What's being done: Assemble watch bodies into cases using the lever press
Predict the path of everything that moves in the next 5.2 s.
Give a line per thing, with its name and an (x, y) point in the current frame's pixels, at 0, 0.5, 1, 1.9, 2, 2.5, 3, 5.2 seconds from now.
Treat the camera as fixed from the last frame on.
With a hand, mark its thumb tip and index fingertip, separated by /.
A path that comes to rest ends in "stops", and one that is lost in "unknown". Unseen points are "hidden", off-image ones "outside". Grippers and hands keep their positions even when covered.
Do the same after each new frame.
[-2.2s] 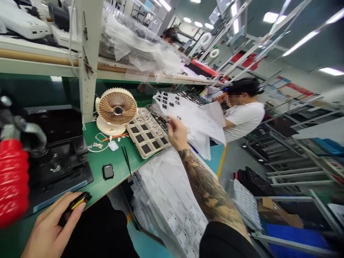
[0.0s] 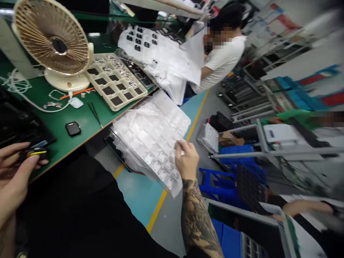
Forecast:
black watch body with yellow battery: hidden (34, 157) (17, 158) (32, 159) (33, 159) (40, 159) (40, 158) hidden
small white square plate: (178, 147) (134, 138) (36, 154) (47, 151) (49, 151) (52, 153) hidden hidden
right hand: (178, 146)/(175, 143) (129, 144)/(128, 136) (37, 159)/(9, 156) (49, 151)/(36, 152) (49, 153)/(31, 151) (47, 158)/(32, 152) (51, 157)/(21, 152) (138, 45)/(143, 44)

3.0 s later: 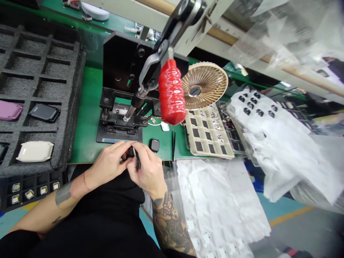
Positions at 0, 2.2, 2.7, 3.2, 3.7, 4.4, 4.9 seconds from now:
black watch body with yellow battery: (130, 153) hidden hidden (134, 145) (133, 143) (135, 146) (134, 147)
black watch back cover: hidden hidden hidden (294, 107) (150, 146) (154, 147) (137, 147)
right hand: (135, 158)/(128, 143) (253, 107)/(260, 108) (261, 104)/(270, 106) outside/(302, 98) (148, 152)/(156, 146) (153, 155)/(161, 147) (139, 154)/(140, 146)

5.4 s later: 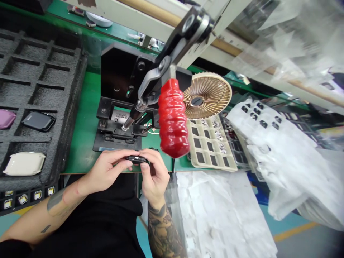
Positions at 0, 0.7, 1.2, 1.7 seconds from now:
black watch body with yellow battery: (135, 161) (125, 155) (119, 152) (121, 154)
black watch back cover: (137, 158) (126, 154) (119, 150) (121, 152)
press lever with red grip: (173, 118) (173, 118) (184, 117) outside
left hand: (132, 161)/(139, 154) (120, 151)/(126, 146) (121, 153)/(122, 142) (125, 161)/(124, 145)
right hand: (142, 162)/(139, 156) (129, 156)/(127, 154) (157, 150)/(166, 126) (204, 108)/(192, 67)

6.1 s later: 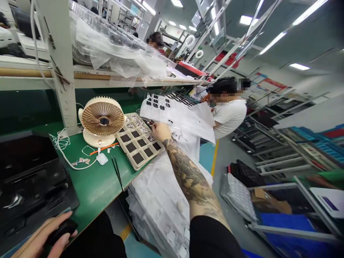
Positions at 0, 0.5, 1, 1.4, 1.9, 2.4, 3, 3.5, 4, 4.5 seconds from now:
black watch body with yellow battery: hidden hidden hidden (56, 243) (36, 231) (33, 237) (29, 245) hidden hidden hidden
black watch back cover: hidden hidden hidden (56, 243) (36, 231) (33, 237) (29, 245) hidden hidden hidden
right hand: (152, 127)/(153, 127) (149, 129)/(153, 125) (151, 135)/(150, 138) (65, 218)/(60, 226) (65, 213)/(48, 217) (49, 227)/(39, 232) (45, 256)/(23, 253) outside outside unknown

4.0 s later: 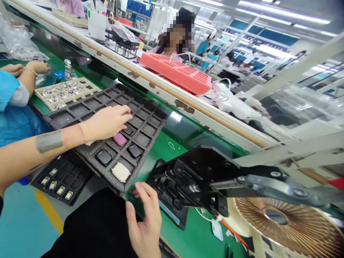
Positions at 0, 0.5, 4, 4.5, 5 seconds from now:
black tweezers: (229, 252) (229, 252) outside (129, 224) outside
black foam grid tray with few watches: (110, 129) (111, 128) (212, 143) stops
purple watch case: hidden hidden hidden (72, 132) (102, 206)
left hand: (124, 126)/(128, 123) (77, 156)/(84, 162) unknown
right hand: (132, 202)/(135, 185) (122, 186)/(125, 179) outside (125, 221)/(123, 207) (190, 243)/(196, 237)

